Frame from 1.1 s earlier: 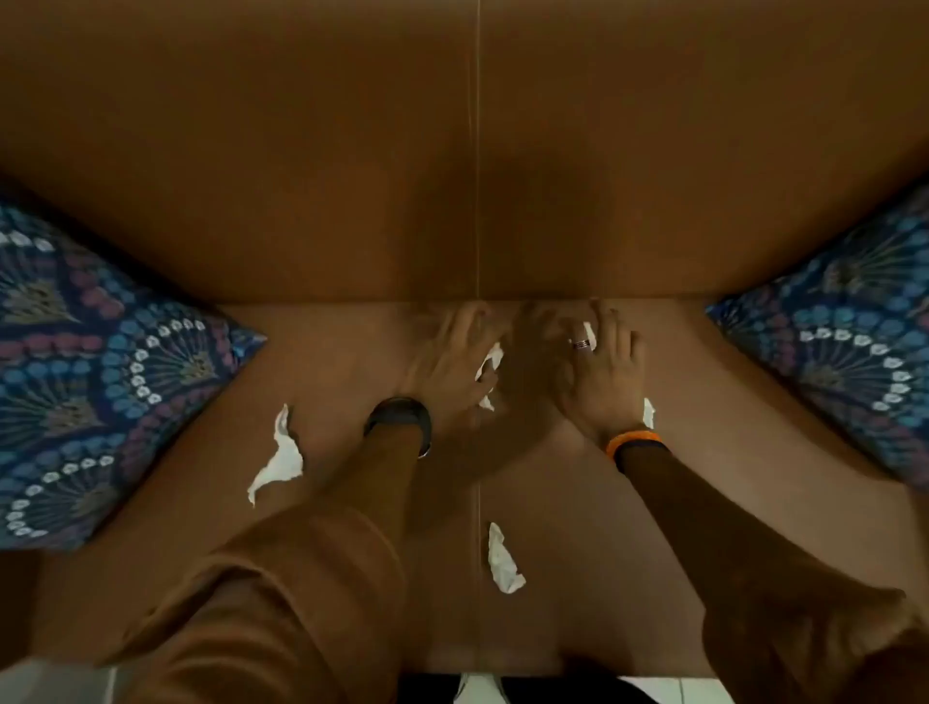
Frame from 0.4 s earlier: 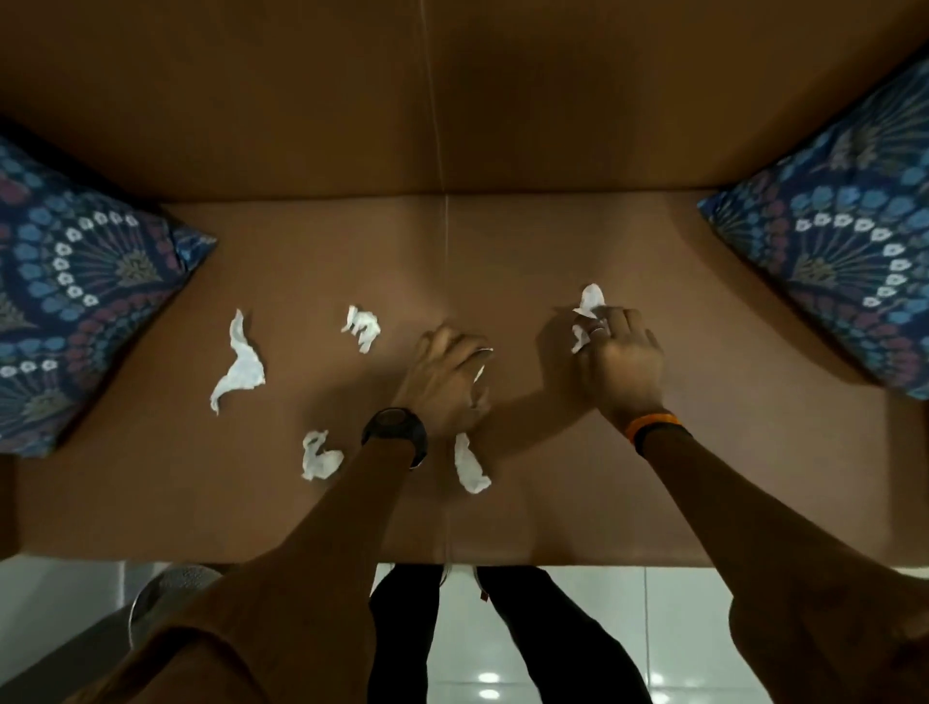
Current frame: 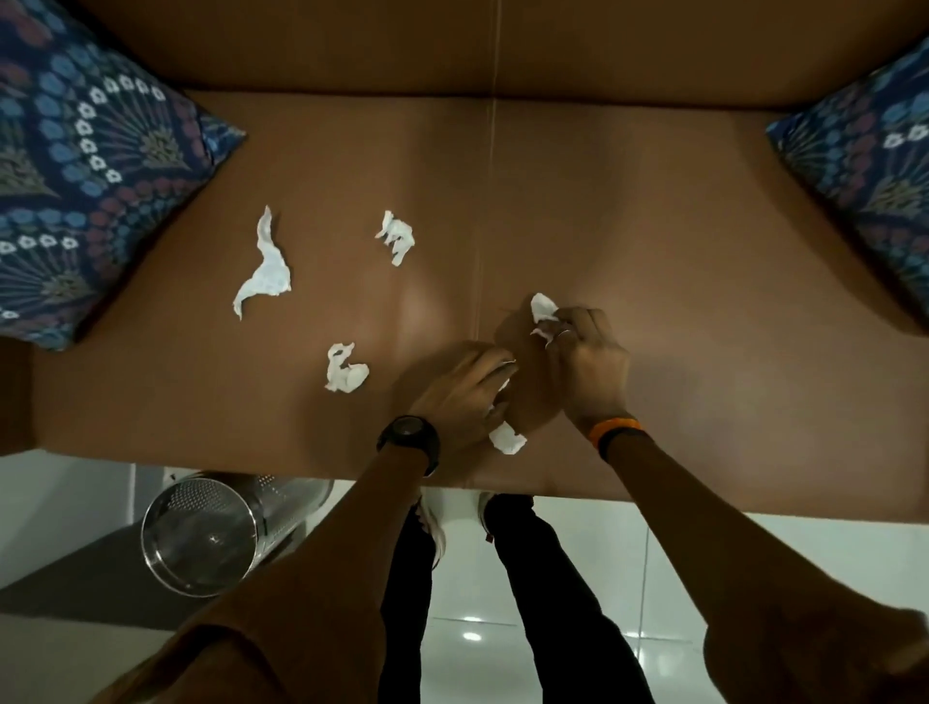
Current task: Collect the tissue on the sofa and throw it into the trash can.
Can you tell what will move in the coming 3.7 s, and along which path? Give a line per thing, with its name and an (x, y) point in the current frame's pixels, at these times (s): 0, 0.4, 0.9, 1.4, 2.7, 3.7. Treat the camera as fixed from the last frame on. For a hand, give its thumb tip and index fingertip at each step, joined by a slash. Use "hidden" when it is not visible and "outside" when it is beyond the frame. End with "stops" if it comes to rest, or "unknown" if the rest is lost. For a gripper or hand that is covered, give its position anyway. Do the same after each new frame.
long twisted white tissue: (269, 271) (269, 271) (269, 271) (269, 271) (185, 412) hidden
crumpled white tissue: (396, 237) (396, 237) hidden hidden (218, 421) hidden
oblong white tissue: (507, 437) (462, 431) (221, 527) hidden hidden hidden
small white tissue wad: (544, 311) (473, 359) (177, 516) hidden hidden hidden
left hand: (496, 407)/(505, 372) (426, 419)/(436, 414) (183, 524)/(193, 510) (192, 518)/(165, 488) (195, 435)/(185, 419) (76, 466)/outside
right hand: (555, 329)/(554, 341) (488, 386)/(485, 379) (215, 539)/(206, 529) (207, 529)/(200, 513) (226, 431)/(213, 424) (64, 440)/(37, 401)

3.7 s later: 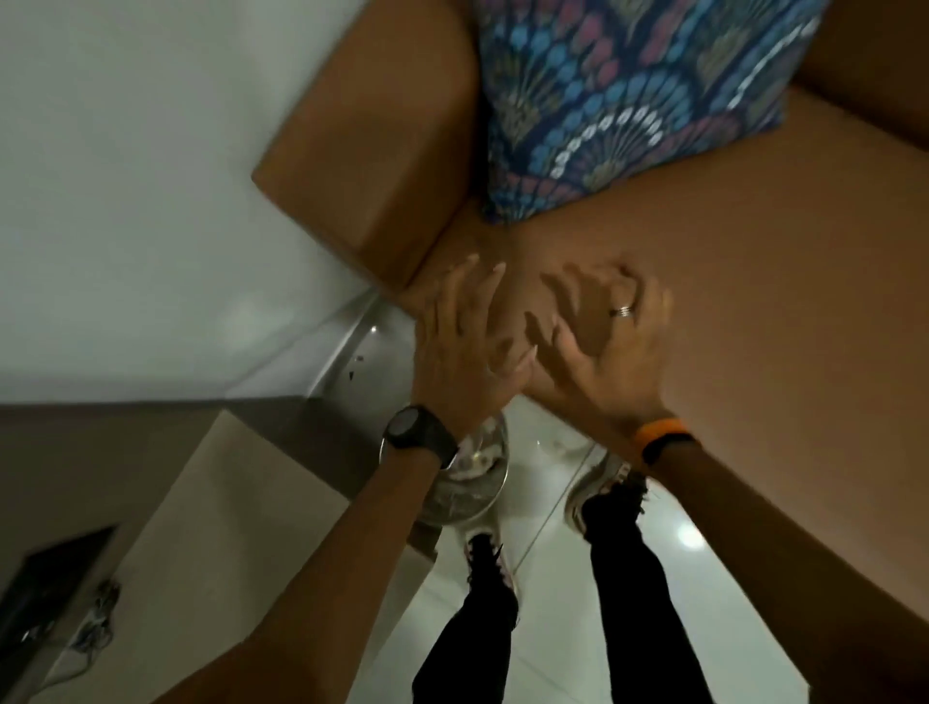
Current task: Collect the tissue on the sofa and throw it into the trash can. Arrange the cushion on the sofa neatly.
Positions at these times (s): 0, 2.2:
left hand: (535, 343)/(494, 264) outside
right hand: (556, 314)/(588, 268) outside

